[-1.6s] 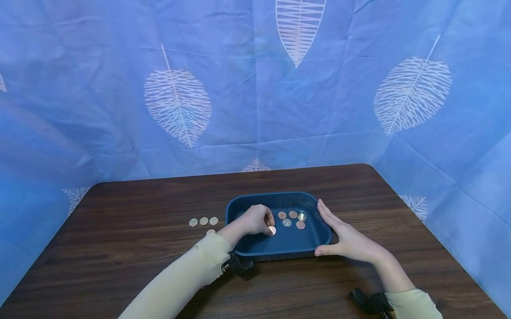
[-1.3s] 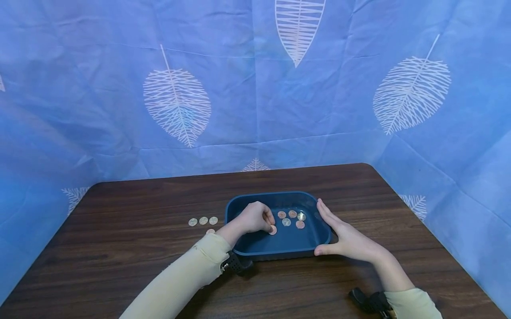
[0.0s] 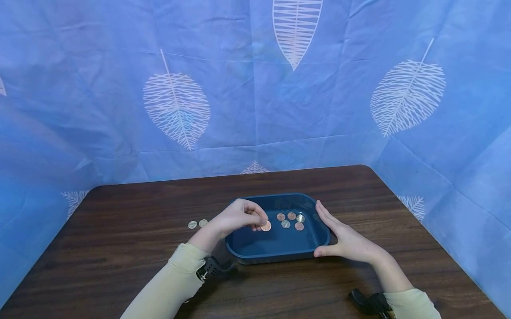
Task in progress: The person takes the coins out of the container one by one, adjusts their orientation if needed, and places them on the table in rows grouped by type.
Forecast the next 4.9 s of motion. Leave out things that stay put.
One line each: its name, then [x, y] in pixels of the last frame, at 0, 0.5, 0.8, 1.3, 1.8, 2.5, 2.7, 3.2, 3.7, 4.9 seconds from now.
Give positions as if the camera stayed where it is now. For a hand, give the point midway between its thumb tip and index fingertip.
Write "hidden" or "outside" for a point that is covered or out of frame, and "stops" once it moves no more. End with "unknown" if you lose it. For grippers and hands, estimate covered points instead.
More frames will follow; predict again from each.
copper coin: [266, 226] [223, 219] [205, 226] [196, 234] stops
left hand: [272, 221] [229, 216] [211, 222] [203, 230] [203, 232] [210, 221] [222, 210] [270, 204] [301, 214] [289, 213]

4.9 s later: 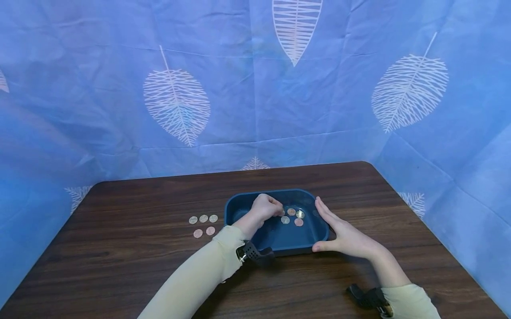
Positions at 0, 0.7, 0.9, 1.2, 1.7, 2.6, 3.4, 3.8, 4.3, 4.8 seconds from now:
copper coin: [282, 213] [285, 218] [287, 219] [287, 223] [292, 220] [293, 206] [224, 199] [196, 217] [184, 232] [185, 232]
silver coin: [285, 220] [289, 226] [290, 227] [289, 232] stops
left hand: [289, 210] [292, 219] [294, 220] [293, 223] [301, 218] [301, 202] [232, 196] [205, 214] [193, 228] [192, 230]

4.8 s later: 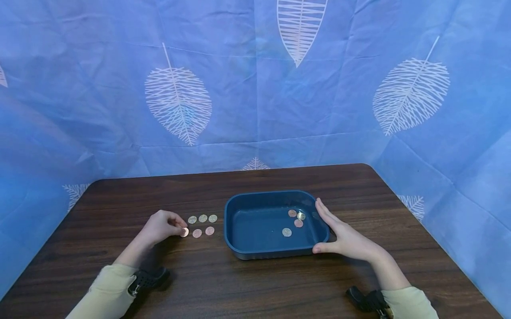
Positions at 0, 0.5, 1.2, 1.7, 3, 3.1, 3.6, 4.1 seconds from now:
left hand: [191, 230] [191, 229] [226, 201] [267, 208] [295, 230] stops

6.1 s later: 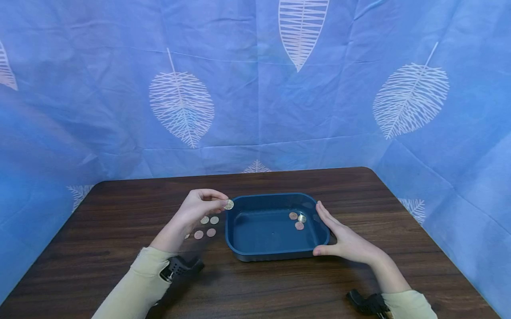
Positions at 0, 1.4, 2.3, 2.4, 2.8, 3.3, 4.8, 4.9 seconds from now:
silver coin: [228, 204] [182, 217] [182, 221] stops
left hand: [233, 201] [188, 214] [186, 219] [186, 219] [193, 206] [246, 198] [309, 227] [308, 227]

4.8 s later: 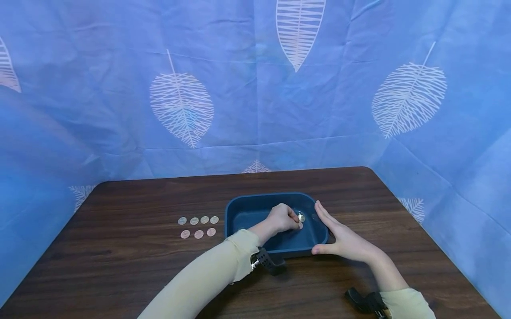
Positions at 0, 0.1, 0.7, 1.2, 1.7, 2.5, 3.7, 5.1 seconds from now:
copper coin: [299, 226] [299, 226] [301, 233] [305, 234] [309, 223] [245, 211] [178, 226] [170, 234]
left hand: [307, 226] [307, 226] [308, 233] [312, 232] [316, 223] [250, 211] [182, 225] [175, 233]

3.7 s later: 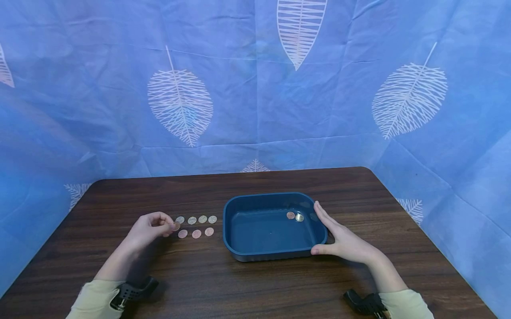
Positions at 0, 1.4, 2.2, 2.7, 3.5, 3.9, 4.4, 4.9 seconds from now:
copper coin: [176, 226] [167, 234] stops
left hand: [180, 225] [173, 233] [212, 208] [267, 203] [301, 211] [298, 210] [301, 213] [295, 220]

